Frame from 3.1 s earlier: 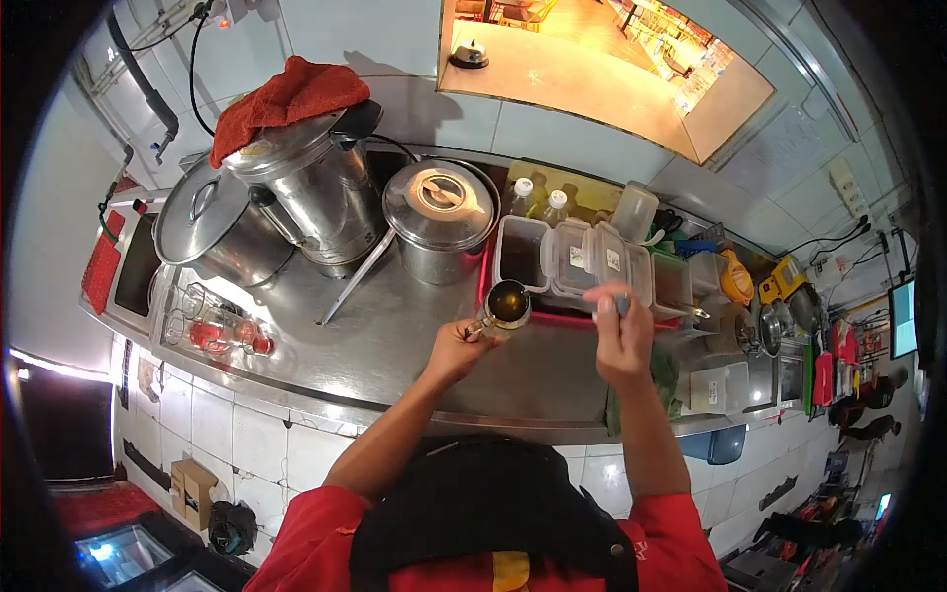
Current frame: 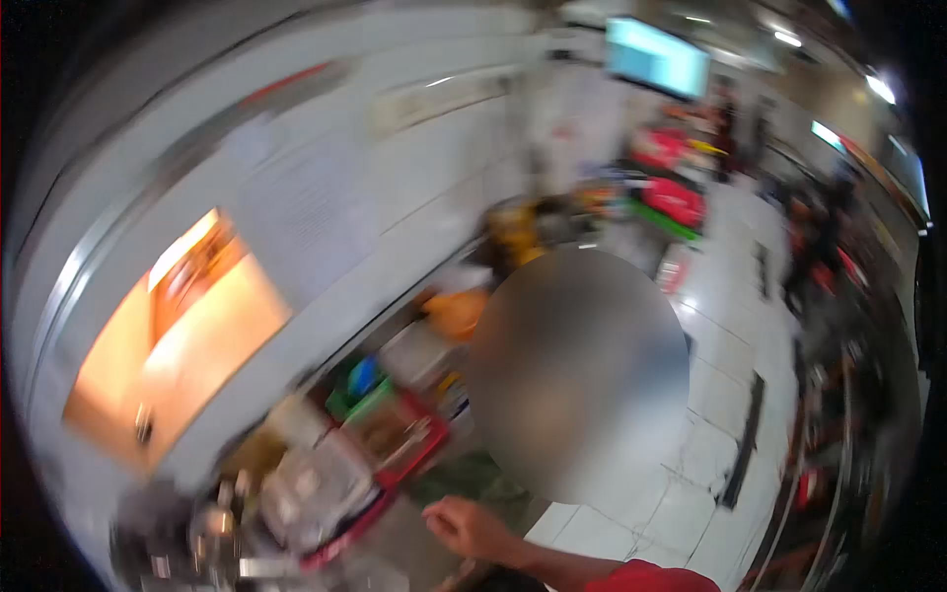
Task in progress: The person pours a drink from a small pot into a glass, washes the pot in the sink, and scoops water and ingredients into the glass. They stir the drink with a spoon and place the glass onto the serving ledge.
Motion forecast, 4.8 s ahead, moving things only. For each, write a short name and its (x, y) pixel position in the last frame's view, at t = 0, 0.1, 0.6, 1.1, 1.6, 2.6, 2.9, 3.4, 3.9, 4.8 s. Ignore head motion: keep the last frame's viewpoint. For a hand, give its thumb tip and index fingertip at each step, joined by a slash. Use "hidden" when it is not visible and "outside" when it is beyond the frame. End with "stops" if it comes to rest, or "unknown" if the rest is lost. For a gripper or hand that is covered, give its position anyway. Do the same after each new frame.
translucent plastic measuring jug: (300, 420) (300, 420) (300, 420) (300, 420) (264, 416) (136, 563) (123, 548) (134, 552) outside outside
left hand: outside/(145, 589) outside outside outside outside outside outside outside outside outside
right hand: (432, 523)/(429, 513) (421, 528)/(419, 521) outside (310, 556)/(298, 548) (274, 439)/(278, 443) (124, 564)/(126, 565) (104, 547)/(107, 547) unknown

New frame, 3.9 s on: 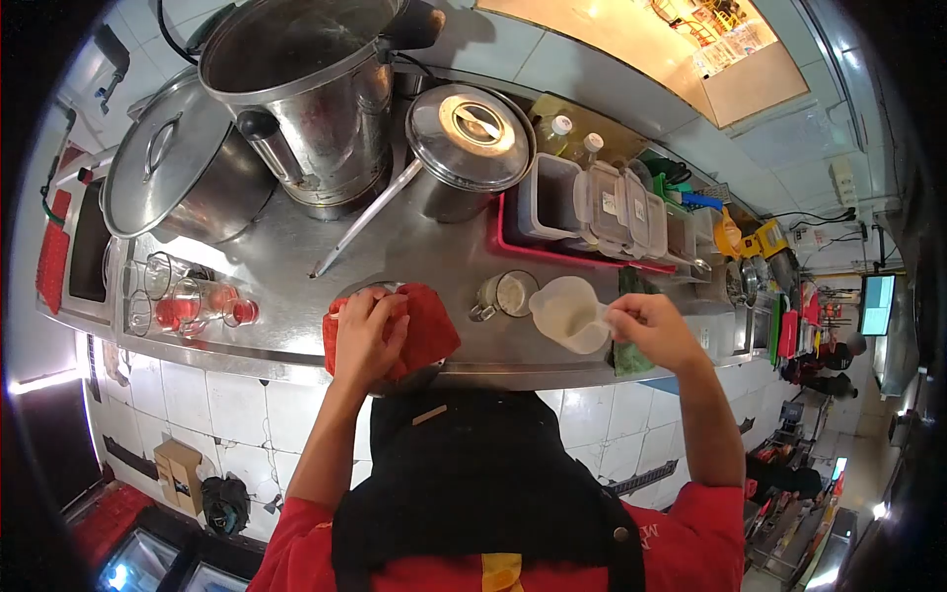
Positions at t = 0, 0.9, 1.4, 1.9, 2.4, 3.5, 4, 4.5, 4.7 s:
red cloth: (400, 329) (392, 330) (391, 331) (389, 330) (391, 330) outside (283, 3) (253, 18) (259, 17)
steel urn lid: (388, 334) (387, 333) (386, 332) (384, 329) (386, 328) (319, 30) (309, 23) (278, 36) (289, 31)
left hand: (403, 320)/(401, 299) (396, 337)/(392, 317) (395, 333)/(391, 314) (402, 343)/(398, 322) (403, 348)/(384, 322) outside outside (217, 16)/outside (234, 4)/outside
right hand: (613, 316)/(607, 319) (598, 306)/(593, 309) (594, 301)/(589, 305) (577, 289)/(579, 300) (602, 314)/(601, 322) (634, 343)/(629, 332) (656, 339)/(650, 326) (702, 271)/(706, 263) (694, 254)/(691, 244)

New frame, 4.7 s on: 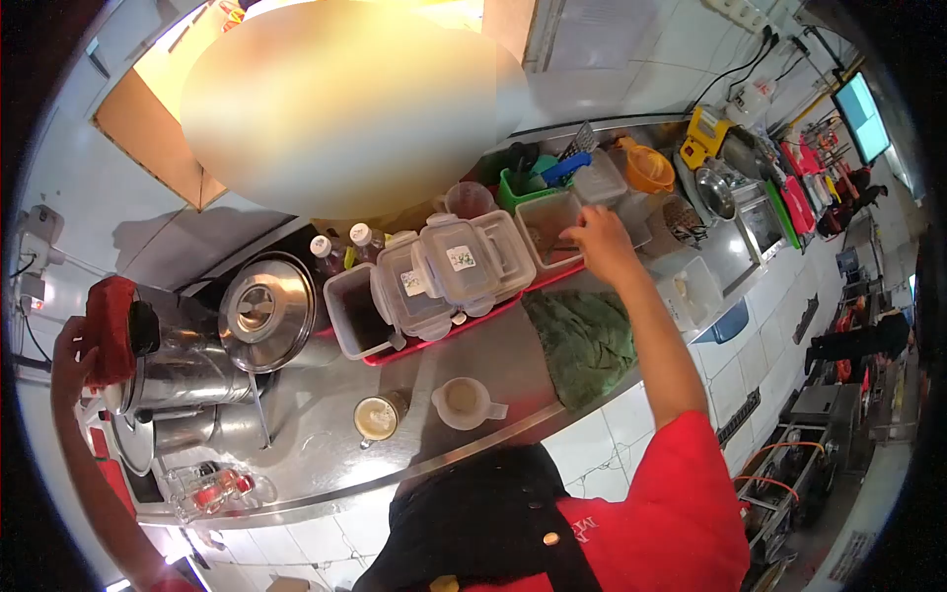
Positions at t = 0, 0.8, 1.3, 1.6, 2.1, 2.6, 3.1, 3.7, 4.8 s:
red cloth: (111, 329) (112, 365) (117, 401) stops
steel urn lid: (123, 343) (125, 373) (128, 394) stops
long metal spoon: (570, 240) (578, 234) (442, 400) (361, 451) (362, 429) stops
left hand: (90, 352)/(89, 322) (77, 345)/(60, 306) (270, 474)/(260, 463) (330, 487)/(318, 477) (336, 485)/(328, 479) stops
right hand: (579, 243)/(568, 234) (590, 224)/(592, 222) (498, 406)/(487, 396) (385, 450)/(381, 447) (365, 423)/(365, 419) stops

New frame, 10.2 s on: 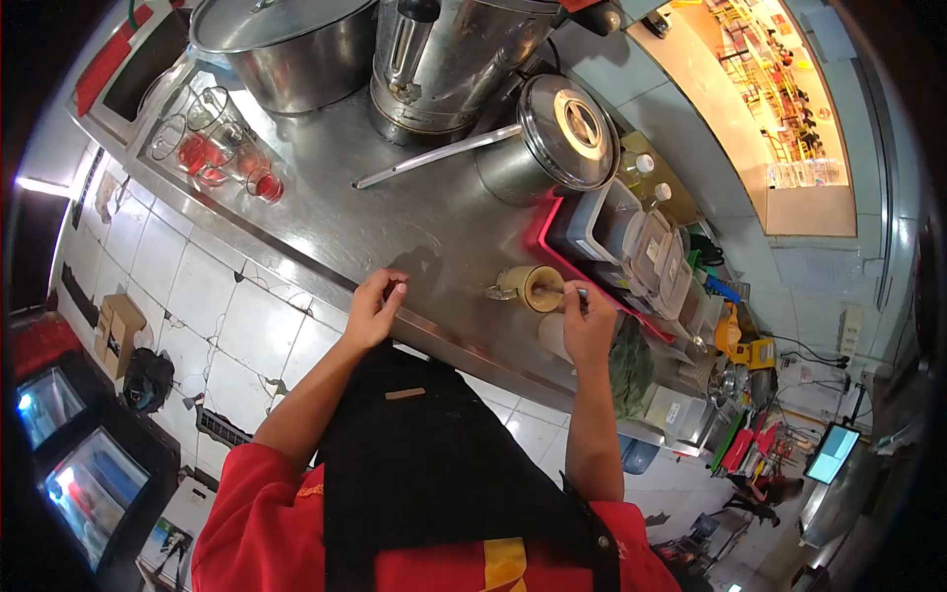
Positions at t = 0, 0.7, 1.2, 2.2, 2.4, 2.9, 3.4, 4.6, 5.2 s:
long metal spoon: (561, 290) (578, 314) (587, 308) (575, 311) (574, 313) (572, 319) (578, 315) (689, 324) (729, 361)
left hand: (403, 284)/(405, 281) (314, 330)/(305, 341) (313, 363)/(309, 364) (317, 361)/(314, 362) (318, 359)/(315, 360) (320, 357)/(317, 359) stops
right hand: (570, 286)/(567, 288) (608, 322)/(599, 323) (623, 328)/(613, 325) (620, 334)/(607, 330) (619, 337)/(607, 332) (622, 339)/(609, 337) (630, 324)/(619, 325) (693, 336)/(692, 329) (721, 388)/(725, 377)

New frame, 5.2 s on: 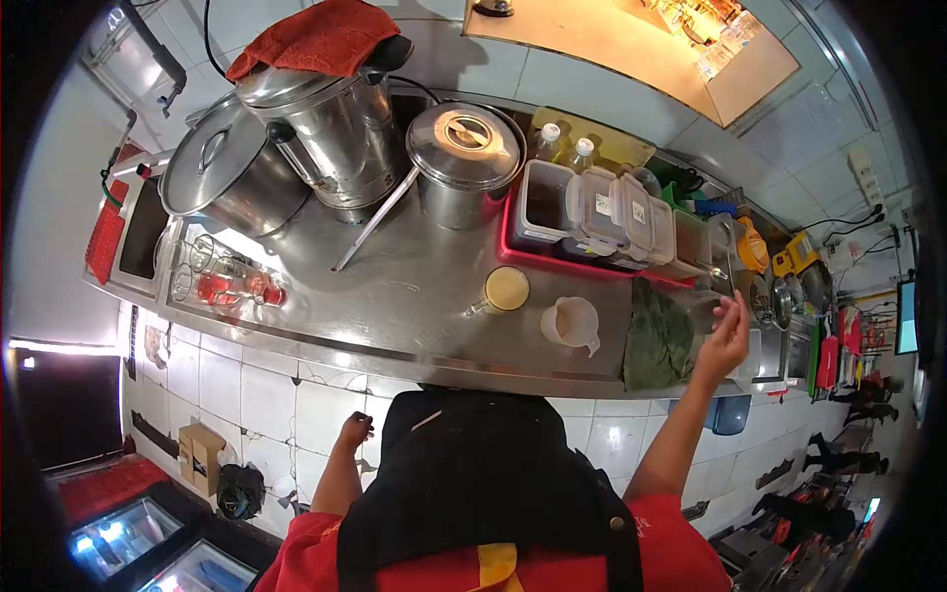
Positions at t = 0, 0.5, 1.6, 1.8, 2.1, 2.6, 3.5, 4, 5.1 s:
long metal spoon: (729, 272) (545, 300) (553, 298) (555, 292) (557, 290) (397, 350) (143, 568) (161, 501) (711, 259)
left hand: (372, 417)/(370, 419) (378, 414)/(374, 415) (387, 396)/(386, 393) (505, 544)/(519, 519) outside outside outside outside outside
right hand: (733, 305)/(734, 290) (597, 322)/(584, 315) (606, 301)/(592, 299) (616, 292)/(601, 293) (620, 284)/(605, 286) (481, 319)/(462, 324) (108, 538)/(116, 542) (134, 486)/(140, 485) (712, 264)/(716, 260)

